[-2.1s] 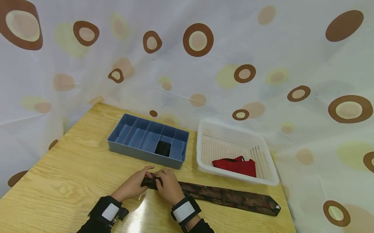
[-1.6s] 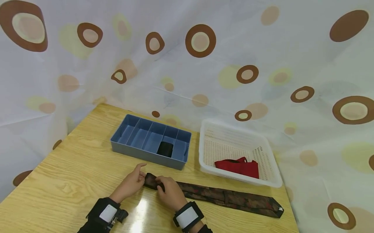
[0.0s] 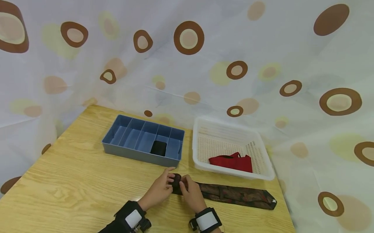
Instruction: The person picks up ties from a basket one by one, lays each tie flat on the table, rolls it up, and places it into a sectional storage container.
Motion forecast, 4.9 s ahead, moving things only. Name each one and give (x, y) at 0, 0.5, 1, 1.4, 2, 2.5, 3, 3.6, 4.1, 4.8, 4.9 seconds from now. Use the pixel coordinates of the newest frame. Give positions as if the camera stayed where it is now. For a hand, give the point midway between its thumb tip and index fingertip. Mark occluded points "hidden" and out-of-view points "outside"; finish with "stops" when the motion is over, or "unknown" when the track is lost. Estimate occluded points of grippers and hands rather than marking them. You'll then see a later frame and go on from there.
brown patterned tie: (223, 193) (229, 194) (221, 193) (215, 192) (220, 193) (216, 192) (209, 188) (211, 187) (204, 185) (193, 187) (192, 188)
left hand: (178, 174) (192, 177) (182, 177) (182, 184) (197, 181) (186, 184) (187, 183) (188, 184) (191, 183) (182, 184) (179, 184)
right hand: (184, 179) (192, 179) (191, 184) (186, 186) (193, 183) (196, 185) (190, 183) (199, 183) (196, 188) (200, 189) (199, 188)

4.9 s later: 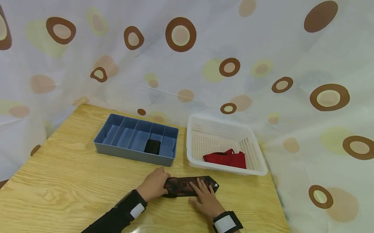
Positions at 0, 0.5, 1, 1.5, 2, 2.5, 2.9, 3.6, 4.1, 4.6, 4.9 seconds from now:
brown patterned tie: (186, 186) (194, 183) (191, 182) (184, 183) (181, 181) (190, 180) (190, 177) (172, 177) (161, 172) (159, 154) (154, 124)
left hand: (174, 183) (178, 178) (173, 177) (189, 178) (183, 177) (187, 173) (190, 176) (178, 172) (169, 167) (154, 155) (140, 147)
right hand: (194, 186) (174, 184) (176, 183) (190, 180) (188, 183) (196, 179) (197, 177) (180, 176) (169, 167) (165, 149) (161, 124)

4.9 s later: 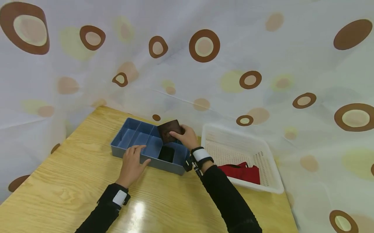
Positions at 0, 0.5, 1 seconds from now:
brown patterned tie: (169, 131) (152, 140) (152, 146)
right hand: (177, 131) (161, 134) (161, 143)

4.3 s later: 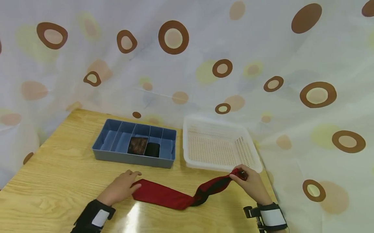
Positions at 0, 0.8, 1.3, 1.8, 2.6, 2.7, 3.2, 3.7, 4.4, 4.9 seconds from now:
red tie: (187, 200) (183, 179) (173, 192) (172, 192) (171, 193) (171, 192) (170, 192) (165, 193) (174, 196) (174, 201)
left hand: (149, 179) (156, 187) (145, 181) (136, 184) (159, 202) (158, 202) (157, 203) (157, 203) (161, 211) (168, 219)
right hand: (233, 171) (244, 157) (223, 188) (222, 190) (219, 179) (219, 179) (220, 180) (204, 183) (208, 181) (197, 184)

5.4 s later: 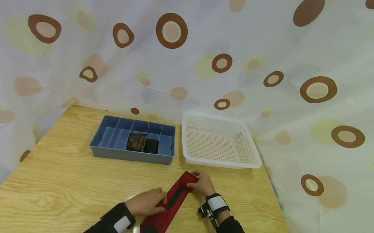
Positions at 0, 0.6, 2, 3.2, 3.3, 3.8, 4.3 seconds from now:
red tie: (172, 202) (166, 205) (164, 202) (157, 206) (156, 207) (144, 168) (122, 121)
left hand: (173, 196) (179, 179) (169, 193) (163, 200) (163, 198) (151, 159) (127, 148)
right hand: (193, 177) (180, 181) (175, 186) (164, 202) (162, 201) (151, 163) (134, 119)

